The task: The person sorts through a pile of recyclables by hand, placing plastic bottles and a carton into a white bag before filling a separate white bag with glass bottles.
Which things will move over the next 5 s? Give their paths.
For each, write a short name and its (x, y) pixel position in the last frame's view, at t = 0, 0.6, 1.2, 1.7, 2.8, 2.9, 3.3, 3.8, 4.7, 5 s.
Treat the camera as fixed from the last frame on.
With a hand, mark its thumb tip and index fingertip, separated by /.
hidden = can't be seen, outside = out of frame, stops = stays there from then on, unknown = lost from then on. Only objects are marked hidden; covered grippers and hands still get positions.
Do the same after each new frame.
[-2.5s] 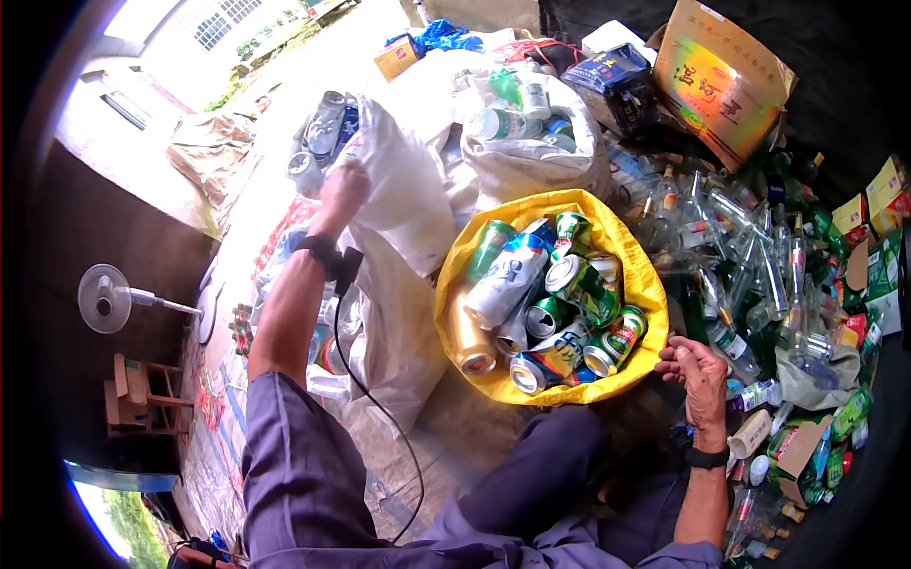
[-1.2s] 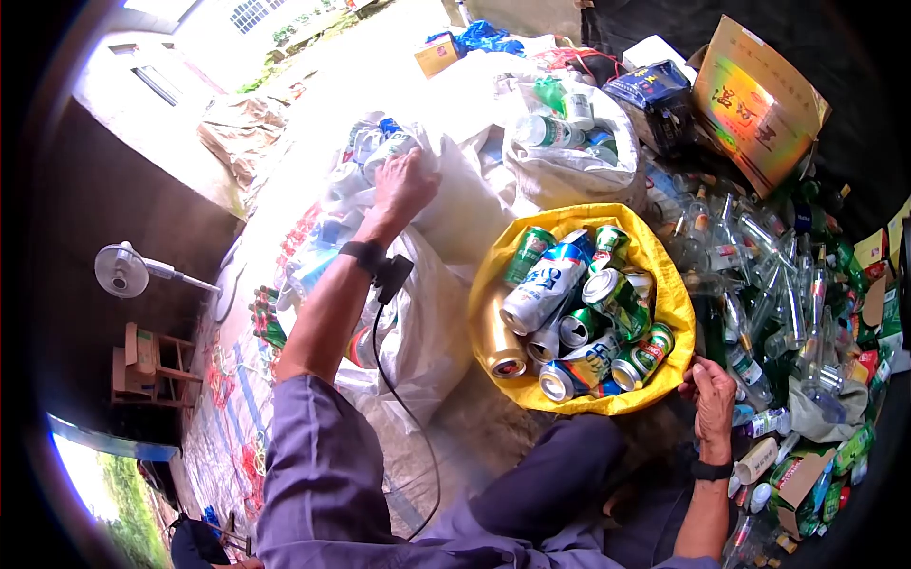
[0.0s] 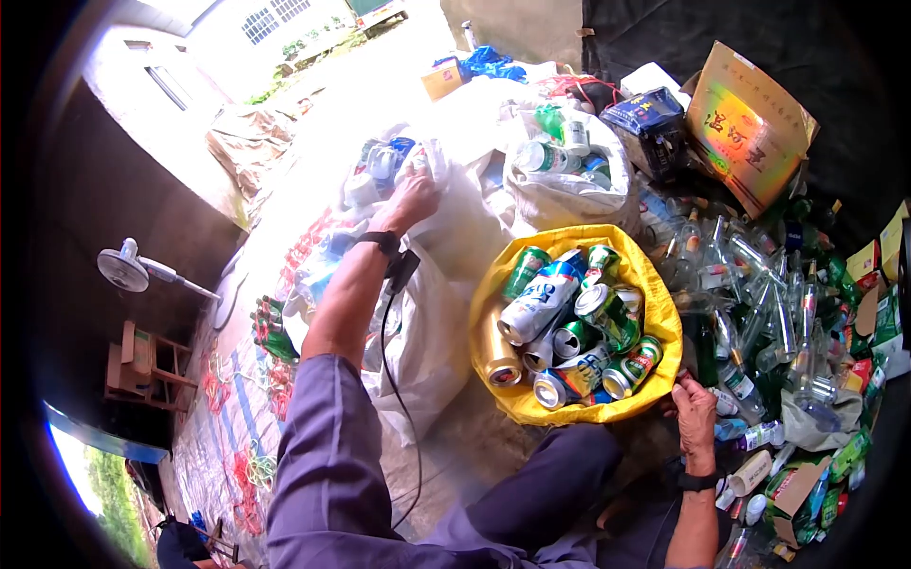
white sack of cans: (434, 206) (432, 209) (424, 201) (424, 201) (424, 201) (424, 201) (424, 201) (424, 201) (421, 201) (417, 218)
white sack of mixed bottles: (410, 334) (410, 334) (410, 334) (410, 334) (361, 339) (362, 338) (369, 343) (382, 347) stops
left hand: (441, 198)/(429, 190) (433, 207)/(418, 193) (400, 271)/(403, 261) (478, 455)/(486, 439) (370, 411)/(375, 407) (369, 412)/(374, 409) (358, 424)/(361, 421) (368, 443)/(373, 438) (458, 235)/(452, 224) (461, 274)/(455, 260)
right hand: (676, 383)/(668, 382) (675, 387)/(666, 387) (725, 390)/(717, 383) (840, 467)/(839, 450) (521, 494)/(530, 463) (519, 485)/(529, 456) (517, 483)/(527, 453) (516, 471)/(523, 449) (545, 461)/(546, 442) (537, 456)/(537, 437)

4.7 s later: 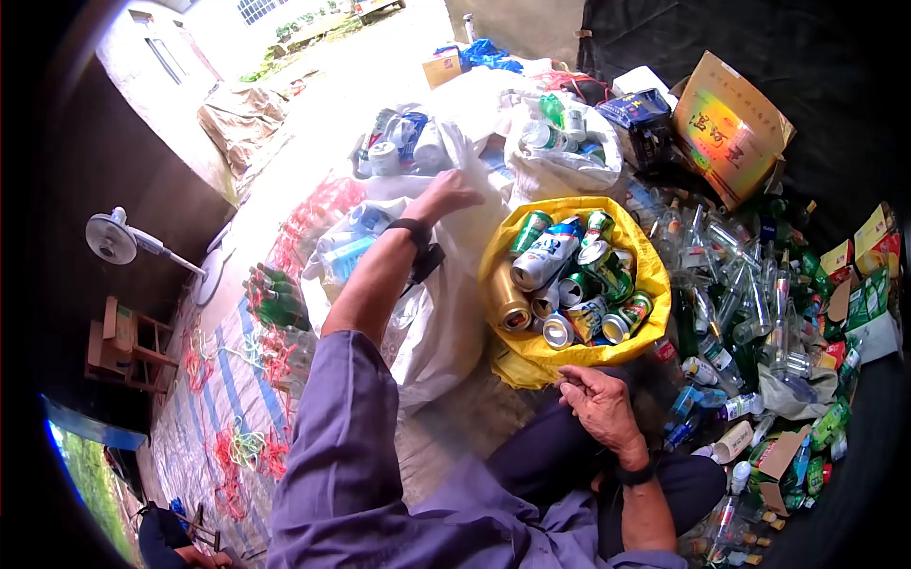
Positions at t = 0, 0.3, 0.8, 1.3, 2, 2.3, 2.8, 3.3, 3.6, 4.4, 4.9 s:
left hand: (480, 191)/(473, 183) (478, 228)/(470, 217) (460, 206)/(460, 188) (723, 332)/(732, 304) unknown
right hand: (565, 384)/(564, 369) (558, 380)/(555, 364) (581, 385)/(575, 371) (674, 395)/(665, 384) (695, 433)/(685, 424) (708, 449)/(702, 434) (796, 505)/(797, 495) (675, 499)/(675, 500) (679, 456)/(678, 459) (667, 353)/(674, 339) (671, 362)/(674, 364)

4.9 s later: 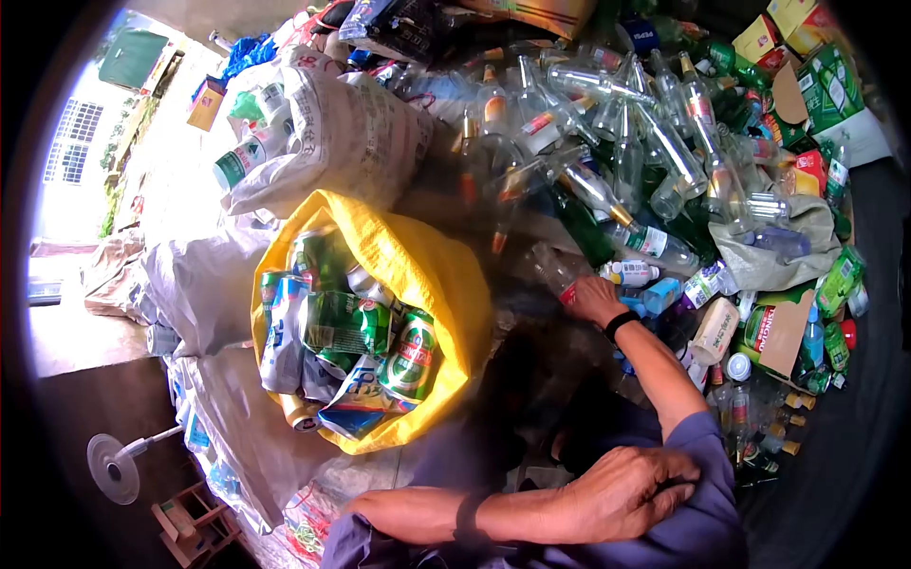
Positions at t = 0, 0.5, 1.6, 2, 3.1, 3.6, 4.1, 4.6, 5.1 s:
white printed sack of plastic bottles: (325, 139) (325, 139) (307, 140) (301, 144) (320, 134) (329, 134) (331, 136) (343, 140) (340, 134)
clear plastic bottle with red label: (561, 277) (656, 227) (423, 67) (235, 181) hidden hidden hidden hidden hidden
left hand: (685, 493)/(689, 474) (582, 443)/(606, 405) (273, 237)/(282, 226) (283, 243)/(286, 234) (312, 177)/(288, 121) (296, 148)/(301, 123) (301, 117)/(302, 115) (329, 142)/(322, 116) (348, 178)/(335, 133)
right hand: (572, 296)/(581, 293) (637, 266)/(637, 247) (369, 156)/(406, 117) (269, 189)/(282, 125) (539, 312)/(539, 299) (554, 341)/(555, 325) (554, 343)/(556, 327) (556, 367)/(565, 353) (543, 420)/(562, 407)

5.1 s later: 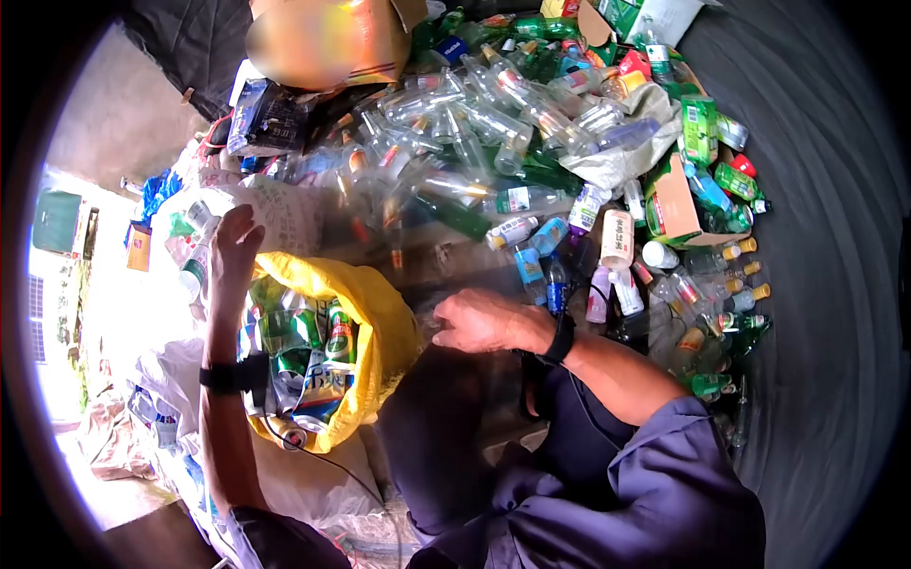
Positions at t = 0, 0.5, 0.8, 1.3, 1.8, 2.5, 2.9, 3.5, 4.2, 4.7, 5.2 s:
beige-labelled tea bottle: (616, 239) (616, 239) (616, 239) (618, 240) (617, 239) (520, 205) (309, 259) (149, 282) (183, 232) stops
left hand: (257, 224)/(244, 204) (502, 368)/(492, 313) (582, 375)/(588, 351) (569, 327)/(573, 317) (584, 362)/(588, 350) (553, 324)/(530, 286) (393, 306)/(385, 294) (186, 276)/(181, 285) (194, 230)/(181, 221) (230, 223)/(221, 211) (239, 214)/(234, 211)
right hand: (441, 335)/(457, 325) (593, 210)/(588, 204) (616, 312)/(620, 314) (611, 277)/(608, 281) (614, 264)/(609, 261) (579, 257)/(573, 263) (412, 307)/(415, 304) (376, 367)/(374, 360) (384, 393)/(377, 372) (405, 403)/(397, 379) (416, 398)/(413, 374)

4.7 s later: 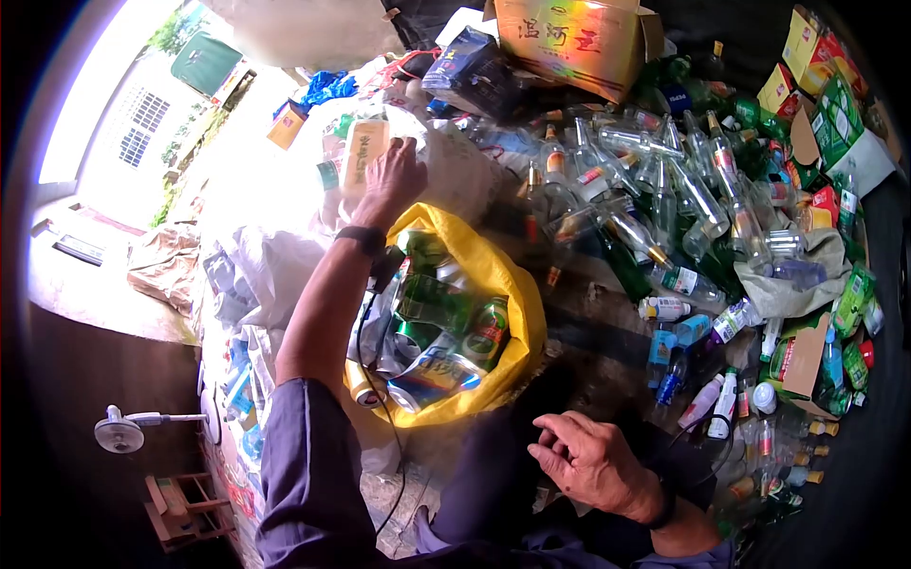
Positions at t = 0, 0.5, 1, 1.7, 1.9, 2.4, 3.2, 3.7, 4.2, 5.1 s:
white printed sack of plastic bottles: (413, 171) (414, 174) (417, 168) (410, 165) (416, 168) (425, 170) (426, 166) (427, 160) (424, 159) (420, 164)
beige-labelled tea bottle: (364, 156) (364, 156) (364, 156) (364, 156) (364, 156) (432, 152) (451, 135) (441, 130) stops
clear water bottle with green label: (327, 175) (327, 175) (327, 175) (327, 175) (327, 175) (355, 173) (377, 152) (391, 138) (375, 155) (375, 155)
left hand: (417, 161)/(411, 143) (428, 156)/(422, 149) (459, 150)/(455, 145) (470, 212)/(470, 213) (472, 223)/(480, 219) (417, 189)/(411, 144) (443, 153)/(438, 124) (404, 143)/(361, 116) (364, 167)/(336, 133) (350, 180)/(356, 189)
right hand: (536, 449)/(541, 424) (547, 449)/(559, 427) (540, 456)/(549, 426) (468, 164)/(497, 161) (474, 168)/(498, 172) (501, 149)/(510, 158) (509, 145)/(510, 148) (504, 135)/(508, 150) (500, 138)/(499, 150) (536, 224)/(539, 242)

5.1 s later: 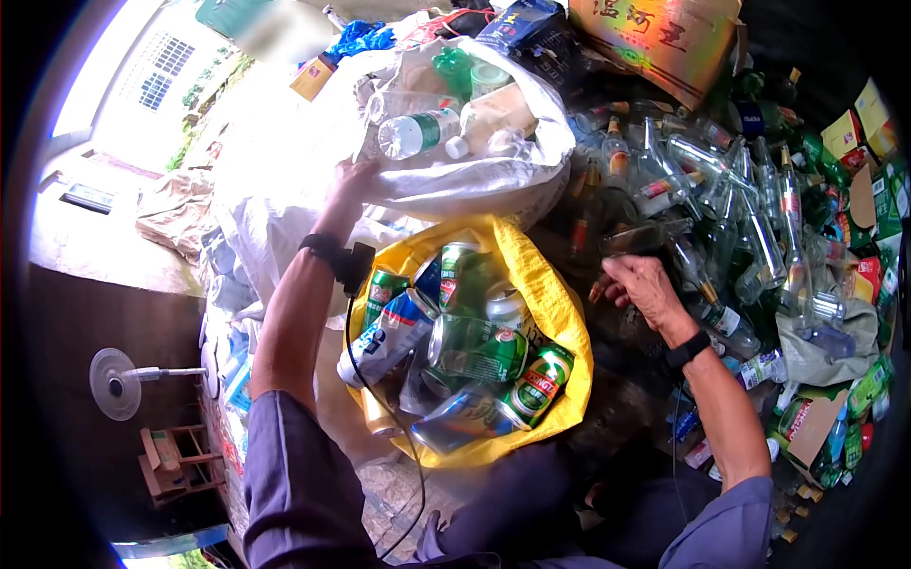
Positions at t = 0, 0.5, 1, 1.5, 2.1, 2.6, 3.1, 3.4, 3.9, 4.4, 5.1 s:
plastic bottle with light blue label: hidden (717, 374) (717, 374) (717, 374) (717, 374) (723, 371) (721, 380) (708, 391) (668, 440) (331, 172) (395, 151)
left hand: (379, 158)/(386, 168) (368, 158)/(368, 162) (340, 160)/(331, 146) (456, 383)/(452, 290) outside outside/(692, 562) (678, 568)/(686, 559) (678, 552)/(689, 532) (627, 530)/(647, 465) (316, 182)/(305, 169) (380, 145)/(380, 134)
right hand: (608, 258)/(603, 275) (709, 328)/(705, 340) (721, 402)/(717, 408) (747, 432)/(742, 439) (702, 453)/(699, 455) (706, 399)/(719, 379) (722, 385)/(734, 377) (755, 407)/(751, 405) (733, 508)/(724, 474) (729, 457)/(727, 436) (710, 423)/(707, 410)

